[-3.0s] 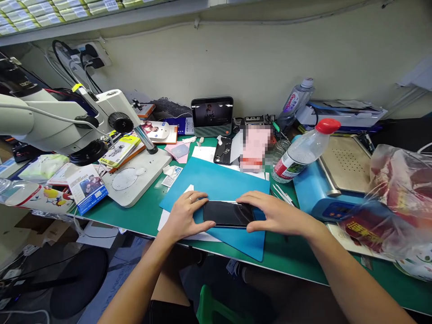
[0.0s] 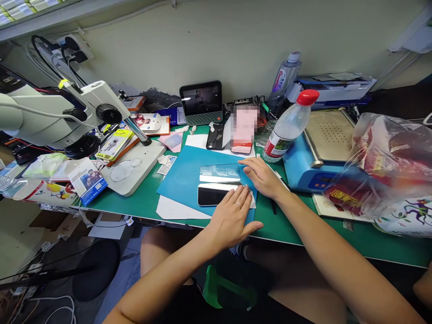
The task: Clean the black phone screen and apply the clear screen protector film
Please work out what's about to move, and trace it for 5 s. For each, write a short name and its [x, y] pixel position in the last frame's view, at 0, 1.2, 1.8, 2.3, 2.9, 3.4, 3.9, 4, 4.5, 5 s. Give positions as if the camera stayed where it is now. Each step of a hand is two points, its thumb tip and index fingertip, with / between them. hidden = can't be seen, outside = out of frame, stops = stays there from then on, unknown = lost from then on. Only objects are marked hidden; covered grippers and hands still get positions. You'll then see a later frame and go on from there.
small white cleaning wipe: [250, 200] [205, 205] [244, 194] [241, 202] [203, 204] [205, 192] [205, 192] [206, 191] [241, 190] [239, 197]
left hand: [264, 225]/[251, 193] [213, 223]/[204, 199] [262, 215]/[242, 186] [256, 227]/[239, 195] [210, 219]/[202, 197] [214, 201]/[203, 182] [214, 202]/[203, 182] [214, 202]/[203, 183] [255, 207]/[240, 182] [256, 227]/[241, 193]
right hand: [244, 168]/[234, 162] [244, 168]/[235, 163] [245, 167]/[235, 162] [246, 167]/[236, 162] [244, 167]/[235, 163] [234, 184]/[231, 168] [241, 209]/[231, 180] [242, 206]/[232, 181] [238, 202]/[244, 185] [239, 204]/[245, 186]

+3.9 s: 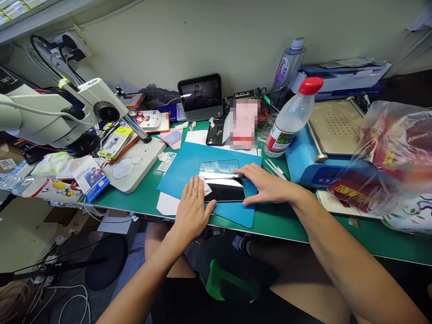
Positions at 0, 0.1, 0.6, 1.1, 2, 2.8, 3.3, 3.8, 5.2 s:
small white cleaning wipe: [205, 188] [206, 188] [241, 186] [239, 193] [210, 188] [238, 195] [192, 185] [186, 176] [186, 176]
left hand: [213, 198]/[203, 178] [214, 198]/[202, 179] [256, 202]/[240, 178] [256, 223]/[241, 189] [224, 204]/[206, 180] [252, 226]/[237, 191] [185, 186]/[193, 182] [201, 154]/[211, 155] [214, 172]/[210, 157]
right hand: [241, 205]/[230, 176] [242, 202]/[231, 177] [237, 198]/[245, 181] [239, 200]/[245, 182] [244, 177]/[245, 184] [244, 177]/[247, 185] [241, 171]/[241, 178] [237, 175]/[229, 152] [233, 168]/[229, 148]

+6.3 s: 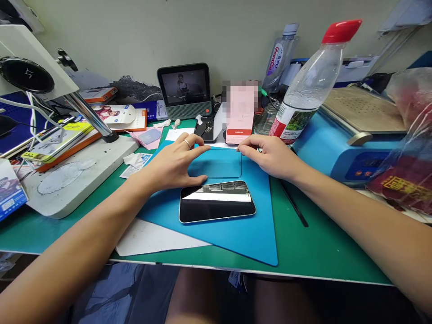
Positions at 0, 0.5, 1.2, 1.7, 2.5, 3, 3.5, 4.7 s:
clear screen protector: [216, 164] [215, 160] [217, 164] [216, 178] [213, 190] [215, 195] [215, 196] [216, 199]
left hand: [207, 175]/[212, 149] [197, 145]/[206, 152] [210, 172]/[211, 159] [213, 185]/[213, 167] [194, 182]/[213, 176] [190, 178]/[197, 182] [179, 190]/[184, 189] [182, 190]/[186, 191]
right hand: [240, 147]/[239, 154] [239, 146]/[236, 152] [238, 156]/[231, 152] [234, 188]/[220, 158] [243, 201]/[220, 173] [244, 205]/[221, 175] [243, 207]/[225, 178] [241, 216]/[226, 183]

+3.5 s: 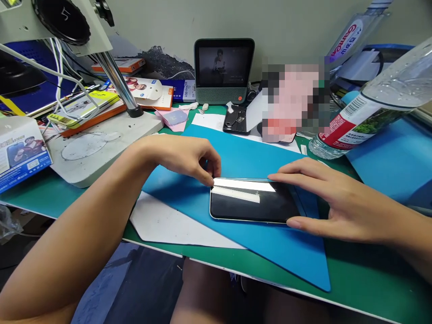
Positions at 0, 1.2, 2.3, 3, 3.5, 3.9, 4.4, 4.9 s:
right hand: [286, 217]/[268, 180] [284, 227]/[265, 185] [281, 227]/[265, 185] [283, 230]/[264, 186] [283, 230]/[265, 186] [284, 231]/[266, 186] [284, 233]/[264, 186] [286, 236]/[265, 187]

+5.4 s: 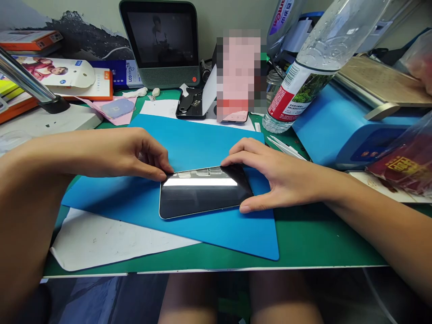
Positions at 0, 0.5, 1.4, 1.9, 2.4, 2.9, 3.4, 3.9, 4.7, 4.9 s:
small white cleaning wipe: hidden hidden hidden hidden [142, 169] [173, 192] [247, 187] [249, 191] [179, 209] [183, 216]
left hand: [169, 177]/[169, 177] [167, 177]/[172, 178] [168, 180]/[171, 177] [180, 170]/[171, 170] [139, 176]/[142, 178] [185, 232]/[175, 182] [305, 233]/[241, 174] [289, 237]/[236, 179] [200, 252]/[176, 202] [202, 257]/[180, 205]
right hand: [240, 214]/[219, 168] [240, 210]/[220, 166] [243, 215]/[219, 166] [268, 185]/[221, 161] [295, 153]/[222, 159] [303, 149]/[222, 158] [299, 140]/[220, 156] [299, 140]/[221, 155] [291, 144]/[222, 157] [296, 145]/[222, 156]

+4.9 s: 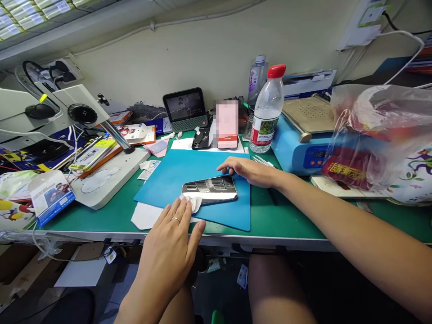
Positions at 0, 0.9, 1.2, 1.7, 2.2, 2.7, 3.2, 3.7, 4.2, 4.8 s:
small white cleaning wipe: [193, 203] [197, 206] [197, 206] [201, 203] [218, 189] [223, 180] [217, 188] [214, 191] stops
left hand: [202, 222]/[192, 200] [202, 215]/[196, 205] [201, 217]/[197, 204] [207, 218]/[201, 201] [231, 204]/[219, 203] [232, 189]/[223, 188] [222, 202]/[215, 185] [212, 205]/[213, 187] [206, 203]/[209, 186] [207, 205]/[210, 187]
right hand: [235, 161]/[217, 171] [236, 159]/[217, 172] [236, 160]/[217, 172] [236, 160]/[217, 172] [235, 159]/[218, 172] [238, 160]/[218, 171] [235, 160]/[217, 172] [233, 163]/[217, 172] [230, 205]/[218, 177] [231, 205]/[220, 179]

